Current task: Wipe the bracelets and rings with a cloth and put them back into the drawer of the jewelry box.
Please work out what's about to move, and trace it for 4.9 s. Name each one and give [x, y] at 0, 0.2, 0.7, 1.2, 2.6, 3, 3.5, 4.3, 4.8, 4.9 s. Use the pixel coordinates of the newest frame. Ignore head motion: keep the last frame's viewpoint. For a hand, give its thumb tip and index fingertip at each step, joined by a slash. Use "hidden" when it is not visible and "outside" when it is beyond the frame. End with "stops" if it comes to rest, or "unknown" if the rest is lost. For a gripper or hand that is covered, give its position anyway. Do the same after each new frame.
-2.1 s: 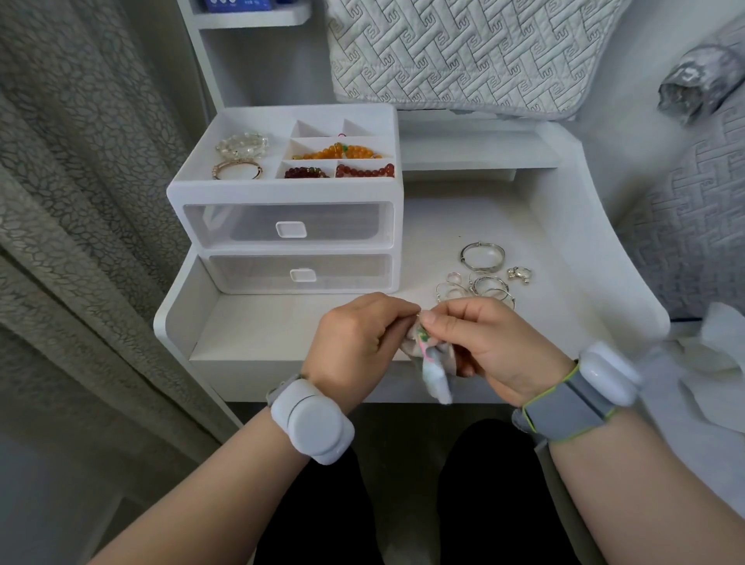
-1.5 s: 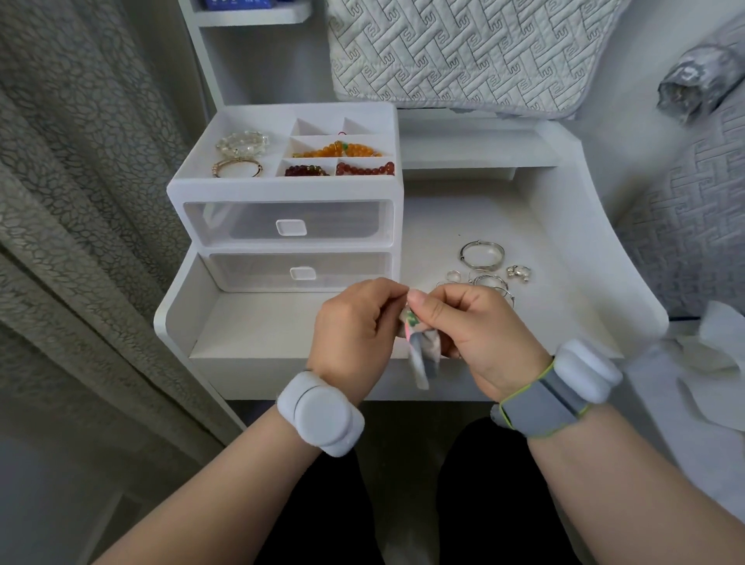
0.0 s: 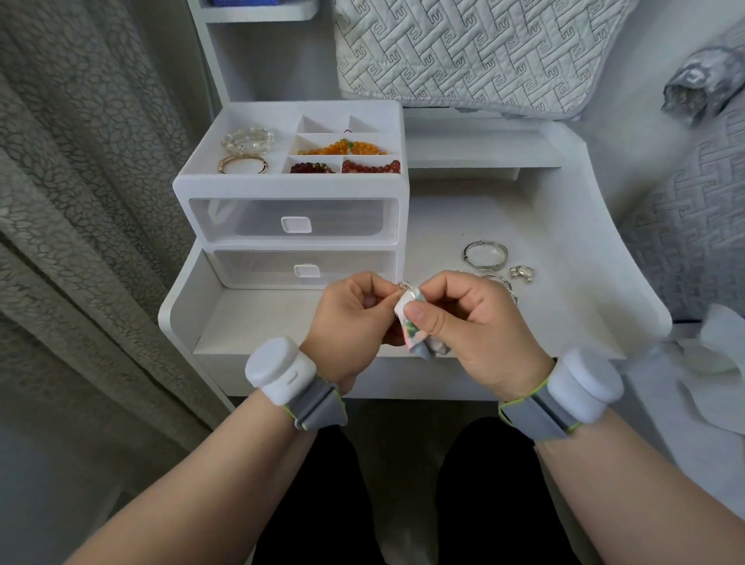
floral patterned cloth: [417, 326] [414, 322] [421, 333] [418, 302] [442, 318] [444, 321] [431, 308] [436, 292] [437, 293] [431, 290]
thin silver bracelet: [405, 291] [403, 288] [401, 284] [400, 280] [412, 299] [418, 311] [408, 291] [413, 282] [414, 296] [411, 296]
left hand: [406, 294]/[404, 304] [411, 301]/[407, 311] [400, 292]/[402, 305] [406, 286]/[405, 295] [402, 272]/[411, 302] [416, 291]/[420, 312] [405, 269]/[409, 290] [404, 282]/[408, 294] [407, 276]/[414, 287] [401, 273]/[410, 285]
right hand: [404, 306]/[404, 311] [408, 304]/[400, 302] [402, 288]/[408, 311] [418, 284]/[409, 284] [426, 276]/[407, 298] [426, 279]/[409, 312] [434, 280]/[409, 300] [450, 273]/[419, 286] [448, 287]/[416, 270] [442, 286]/[409, 272]

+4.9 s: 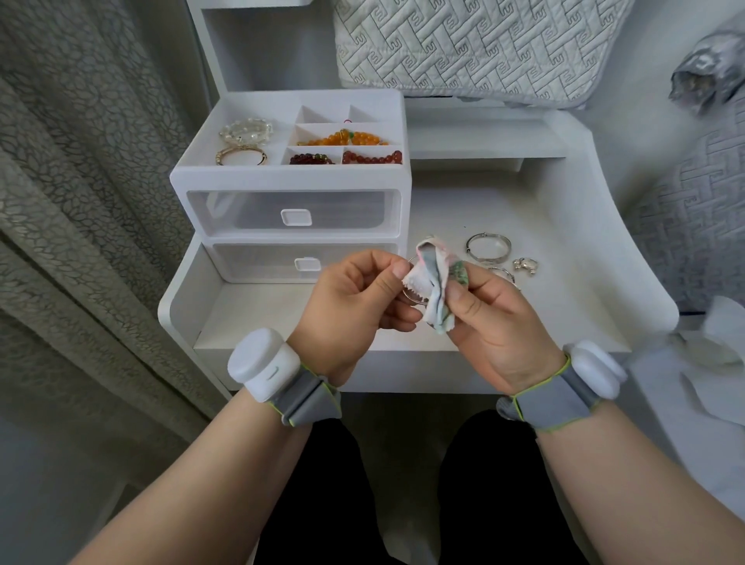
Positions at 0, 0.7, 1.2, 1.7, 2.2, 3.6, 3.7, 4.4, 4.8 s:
floral patterned cloth: [434, 283] [428, 292] [439, 298] [439, 315] [429, 293] [434, 313] [440, 326] [424, 316] [431, 320]
thin silver bracelet: [413, 289] [418, 290] [421, 291] [419, 300] [418, 290] [419, 296] [422, 303] [410, 289] [412, 294]
left hand: [403, 266]/[413, 278] [409, 277]/[412, 288] [416, 284]/[418, 301] [412, 284]/[409, 297] [411, 281]/[406, 285] [421, 286]/[424, 292] [423, 292]/[426, 294] [412, 286]/[413, 290] [415, 286]/[411, 287]
right hand: [446, 278]/[411, 265] [440, 289]/[411, 291] [451, 263]/[412, 304] [440, 278]/[422, 318] [429, 291]/[425, 300] [444, 278]/[422, 320] [435, 274]/[424, 323] [425, 298]/[411, 327] [425, 288]/[418, 329]

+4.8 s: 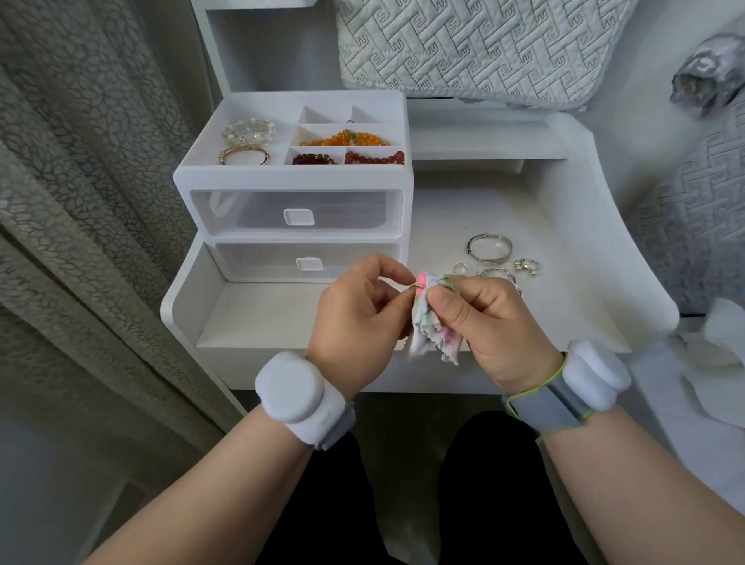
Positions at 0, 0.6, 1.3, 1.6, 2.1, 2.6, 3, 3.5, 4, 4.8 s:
floral patterned cloth: [433, 319] [435, 297] [451, 283] [456, 300] [438, 293] [448, 310] [436, 297] [435, 302] [429, 291] [418, 292]
thin silver bracelet: [414, 294] [420, 279] [440, 297] [436, 287] [425, 276] [423, 303] [420, 288] [416, 290] [414, 280] [400, 292]
left hand: [417, 286]/[413, 286] [418, 279]/[409, 292] [447, 289]/[442, 314] [416, 282]/[428, 305] [408, 276]/[429, 297] [419, 286]/[421, 299] [405, 273]/[411, 284] [407, 278]/[409, 286] [399, 269]/[402, 283] [389, 290]/[386, 299]
right hand: [427, 287]/[420, 328] [444, 276]/[417, 294] [444, 278]/[469, 311] [462, 260]/[440, 292] [441, 279]/[419, 288] [442, 285]/[446, 318] [436, 273]/[427, 302] [434, 287]/[425, 309] [434, 266]/[418, 294] [417, 287]/[432, 309]

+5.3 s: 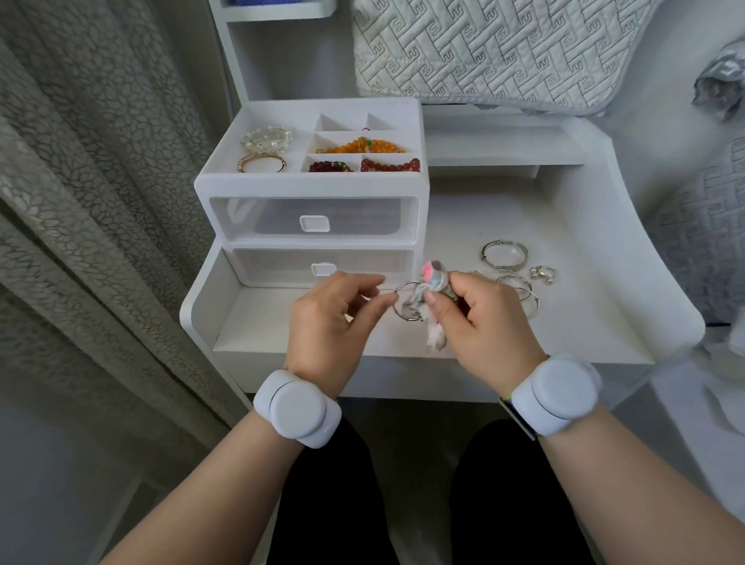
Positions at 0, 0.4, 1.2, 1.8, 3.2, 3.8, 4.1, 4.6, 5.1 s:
floral patterned cloth: [433, 299] [416, 278] [410, 270] [428, 285] [453, 301] [458, 314] [468, 315] [604, 285] [598, 330]
thin silver bracelet: [410, 301] [393, 277] [387, 269] [401, 283] [376, 266] [382, 299] [383, 305] [386, 305] [390, 305]
clear plastic drawer: [324, 268] [324, 268] [306, 290] [311, 304] stops
thin silver bracelet: hidden hidden hidden hidden hidden hidden hidden [487, 296] [511, 292]
left hand: [391, 292]/[383, 278] [327, 284]/[317, 257] [323, 307]/[315, 303] [309, 322]/[308, 310] [373, 243]/[373, 250] [374, 274]/[370, 279] [376, 276]/[371, 282] [490, 261]/[486, 259] [524, 305]/[516, 294]
right hand: [429, 288]/[437, 313] [411, 263]/[414, 275] [406, 252]/[410, 275] [421, 261]/[413, 259] [450, 274]/[446, 272] [454, 291]/[449, 285] [464, 291]/[458, 288] [615, 271]/[593, 269] [609, 314]/[608, 301]

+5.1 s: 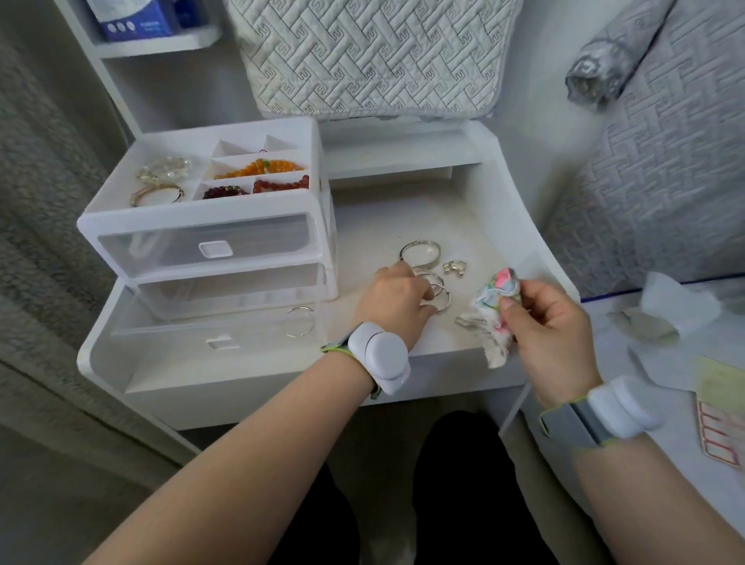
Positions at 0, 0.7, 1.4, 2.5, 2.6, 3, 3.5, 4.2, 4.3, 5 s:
floral patterned cloth: [494, 315] [470, 282] [435, 304] [442, 309] [435, 310] [427, 299] [431, 285] [419, 281] [420, 288] [417, 302]
thin silver bracelet: [407, 291] [436, 281] [414, 286] [415, 299] [409, 300] [403, 284] [427, 310] [413, 310] [410, 312] [410, 302]
left hand: [433, 300]/[428, 291] [421, 267]/[426, 275] [414, 276]/[415, 283] [410, 290]/[421, 293] [406, 289]/[413, 293] [406, 278]/[401, 285] [430, 287]/[429, 304] [418, 278]/[422, 307] [420, 278]/[422, 308] [405, 286]/[413, 308]
right hand: [502, 298]/[496, 287] [481, 272]/[462, 274] [436, 281]/[419, 282] [431, 270]/[425, 293] [433, 283]/[421, 298] [425, 284]/[419, 288] [445, 279]/[434, 289] [430, 280]/[427, 303] [427, 275]/[430, 302] [419, 289]/[417, 312]

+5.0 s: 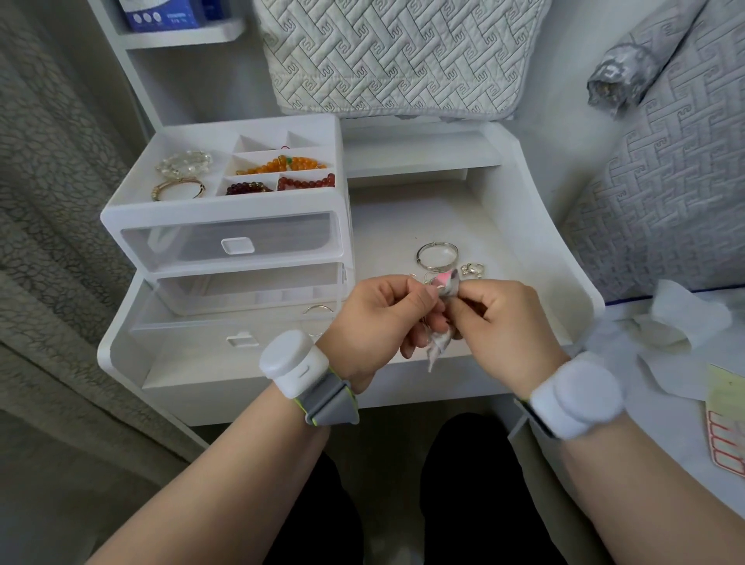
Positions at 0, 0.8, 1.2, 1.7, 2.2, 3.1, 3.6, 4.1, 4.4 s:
floral patterned cloth: [442, 305] [435, 313] [437, 289] [437, 302] [435, 307] [431, 310] [436, 312] [431, 316] [444, 321]
thin silver bracelet: [439, 305] [439, 293] [429, 288] [417, 283] [416, 286] [419, 283] [420, 285] [414, 284] [422, 296]
left hand: [433, 288]/[441, 311] [421, 279]/[429, 303] [429, 281]/[437, 301] [414, 266]/[423, 284] [405, 278]/[416, 282] [417, 281]/[420, 290] [410, 278]/[417, 283] [417, 285]/[414, 296] [418, 283]/[418, 287]
right hand: [444, 292]/[442, 315] [423, 287]/[427, 322] [442, 273]/[448, 303] [436, 286]/[430, 302] [440, 288]/[431, 303] [434, 291]/[422, 297] [441, 303]/[424, 300] [437, 300]/[418, 306] [445, 305]/[434, 315]

